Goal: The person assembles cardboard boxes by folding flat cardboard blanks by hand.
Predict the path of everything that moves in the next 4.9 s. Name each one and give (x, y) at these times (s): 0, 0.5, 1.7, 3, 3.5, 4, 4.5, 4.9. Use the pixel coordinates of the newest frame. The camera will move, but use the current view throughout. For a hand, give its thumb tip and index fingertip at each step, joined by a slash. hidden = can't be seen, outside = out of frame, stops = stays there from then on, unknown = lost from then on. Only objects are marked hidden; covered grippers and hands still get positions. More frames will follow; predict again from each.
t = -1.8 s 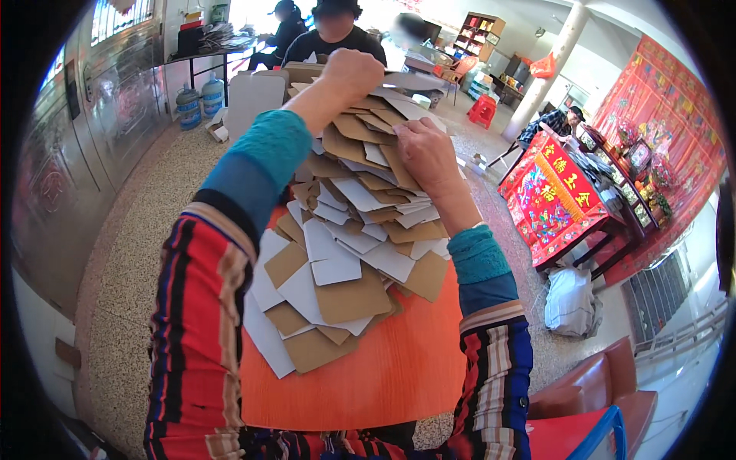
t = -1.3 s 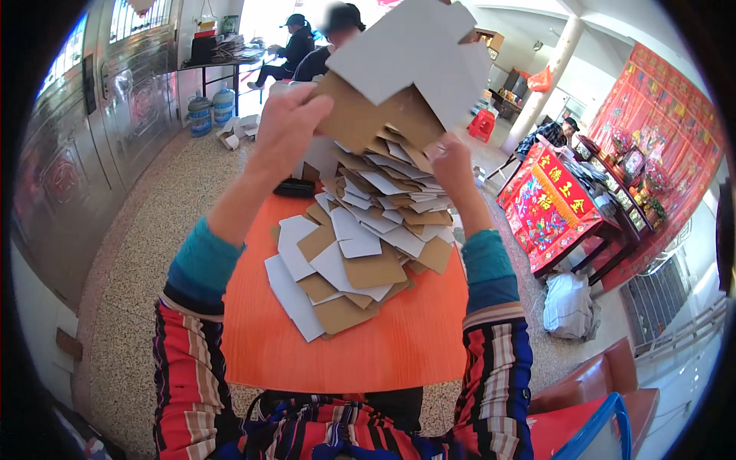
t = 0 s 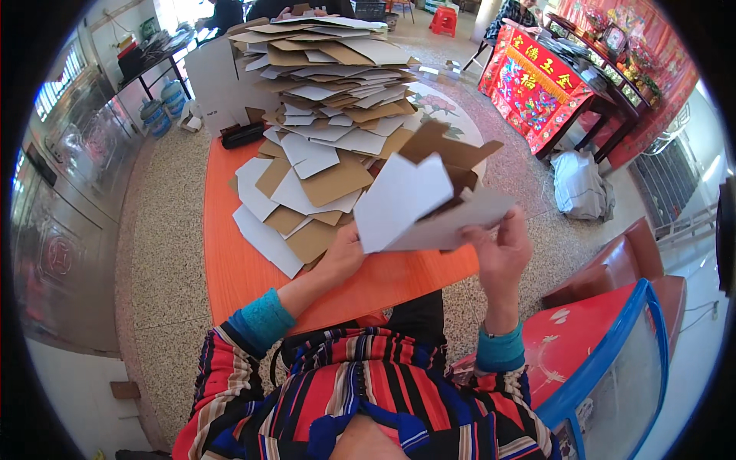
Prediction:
white and brown cardboard box blank: (432, 198) (448, 190) (407, 226) (414, 222) (412, 218) (414, 212) (410, 218) (412, 202)
left hand: (378, 241)/(383, 220) (394, 256)/(379, 182) (378, 218)/(374, 170) (393, 220)/(373, 170) (392, 215)/(372, 168) (389, 198)/(378, 160) (379, 184)/(382, 166) (407, 211)/(392, 163)
right hand: (465, 234)/(479, 209) (467, 220)/(479, 216) (439, 240)/(434, 215) (465, 227)/(474, 200) (459, 217)/(460, 193) (442, 225)/(450, 206) (426, 247)/(441, 240) (410, 238)/(427, 236)

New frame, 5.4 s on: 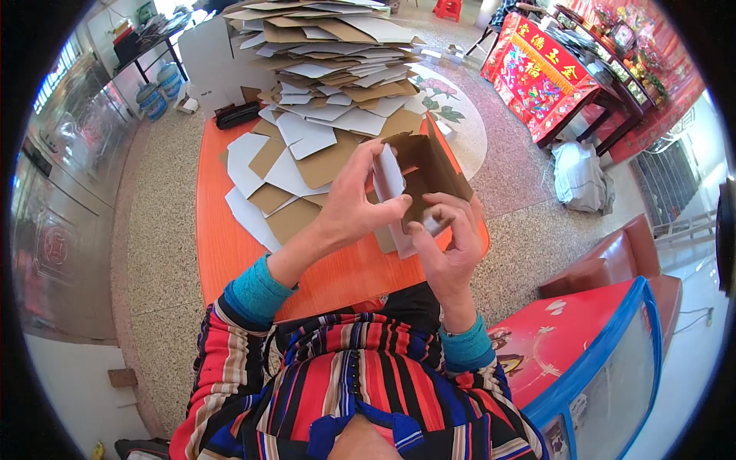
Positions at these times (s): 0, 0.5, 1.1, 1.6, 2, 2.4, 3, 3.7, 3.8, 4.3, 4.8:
white and brown cardboard box blank: (417, 190) (410, 200) (410, 204) (414, 203) (411, 204) (411, 208) (406, 206) (407, 207) (406, 207) (411, 210) (419, 218)
left hand: (394, 200)/(395, 148) (384, 182)/(414, 142) (381, 171)/(388, 148) (381, 197)/(393, 182) (383, 196)/(394, 186) (384, 198)/(397, 180) (381, 192)/(399, 183) (387, 195)/(398, 187) (388, 198)/(396, 188) (397, 219)/(390, 195) (391, 222)/(395, 192)
right hand: (417, 227)/(429, 217) (472, 191)/(481, 155) (446, 187)/(455, 164) (456, 184)/(456, 165) (457, 188)/(444, 169) (453, 196)/(442, 171) (445, 191)/(438, 169) (437, 192)/(442, 158) (437, 193)/(442, 158) (435, 201)/(427, 184) (464, 203)/(460, 193)

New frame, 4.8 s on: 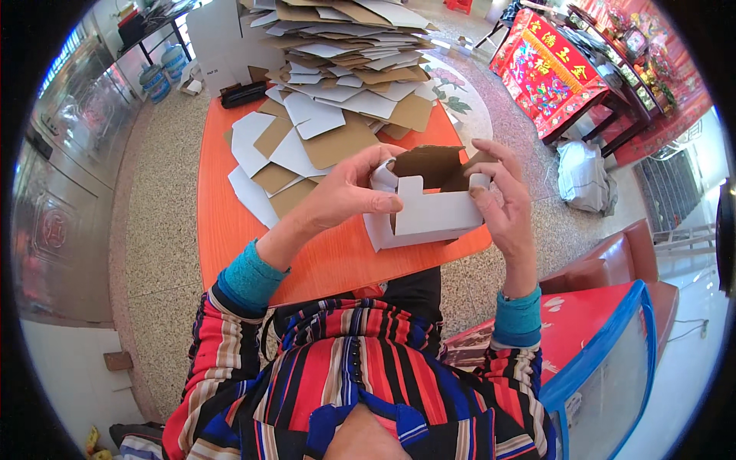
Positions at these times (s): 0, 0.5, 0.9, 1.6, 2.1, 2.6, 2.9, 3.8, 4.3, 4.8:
white and brown cardboard box blank: (425, 201) (430, 204) (421, 205) (418, 210) (416, 213) (412, 221) (415, 220) (418, 221) (425, 211) (426, 201)
left hand: (398, 204)/(403, 174) (404, 197)/(412, 176) (403, 193)/(414, 155) (395, 175)/(404, 159) (401, 173)/(407, 160) (408, 198)/(426, 169) (409, 207)/(430, 175) (413, 204)/(425, 181) (415, 242)/(420, 173) (400, 238)/(406, 166)
right hand: (472, 188)/(468, 178) (459, 197)/(463, 163) (464, 201)/(461, 169) (468, 207)/(463, 179) (467, 204)/(462, 179) (452, 206)/(449, 177) (451, 209)/(447, 175) (454, 201)/(456, 173) (460, 203)/(469, 171) (444, 227)/(453, 178)

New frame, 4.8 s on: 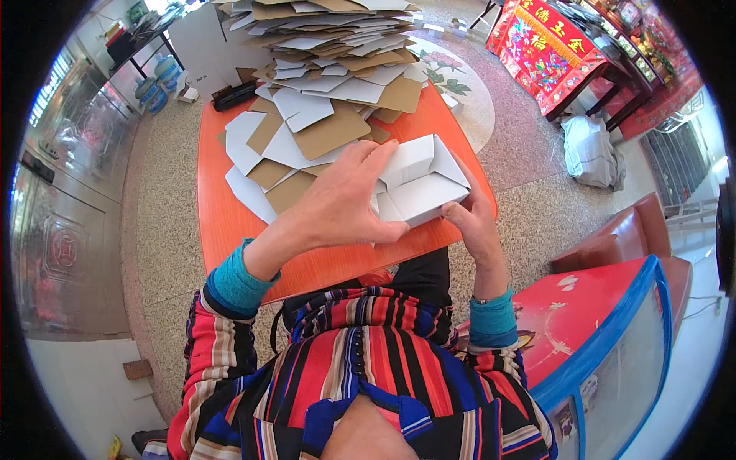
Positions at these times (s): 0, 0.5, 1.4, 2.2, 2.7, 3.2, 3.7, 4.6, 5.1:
white and brown cardboard box blank: (420, 184) (386, 138) (449, 231) (447, 216) (447, 219) (428, 187) (382, 173) (494, 146) (521, 146)
left hand: (394, 223)/(395, 150) (309, 147)/(352, 129) (375, 212)/(403, 201) (381, 210)/(399, 196) (381, 203)/(399, 192) (351, 177)/(376, 174) (337, 168)/(372, 167) (351, 184)/(396, 174) (377, 221)/(407, 203)
right hand: (442, 210)/(448, 159) (469, 183)/(481, 143) (465, 192)/(458, 172) (501, 236)/(484, 213) (504, 228)/(490, 200) (451, 229)/(467, 191) (424, 198)/(425, 180) (516, 171)/(513, 167) (536, 186)/(531, 177)

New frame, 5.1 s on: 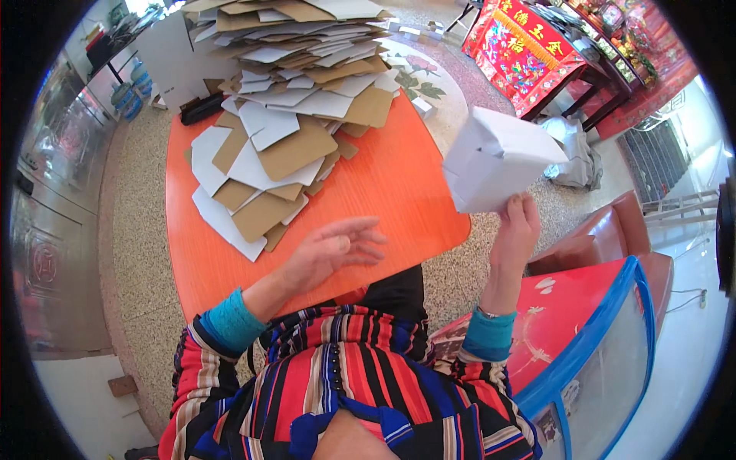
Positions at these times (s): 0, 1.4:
white and brown cardboard box blank: (497, 159) (410, 175)
left hand: (346, 244)/(377, 221) (384, 240)/(361, 165)
right hand: (512, 199)/(506, 190) (462, 211)/(479, 184)

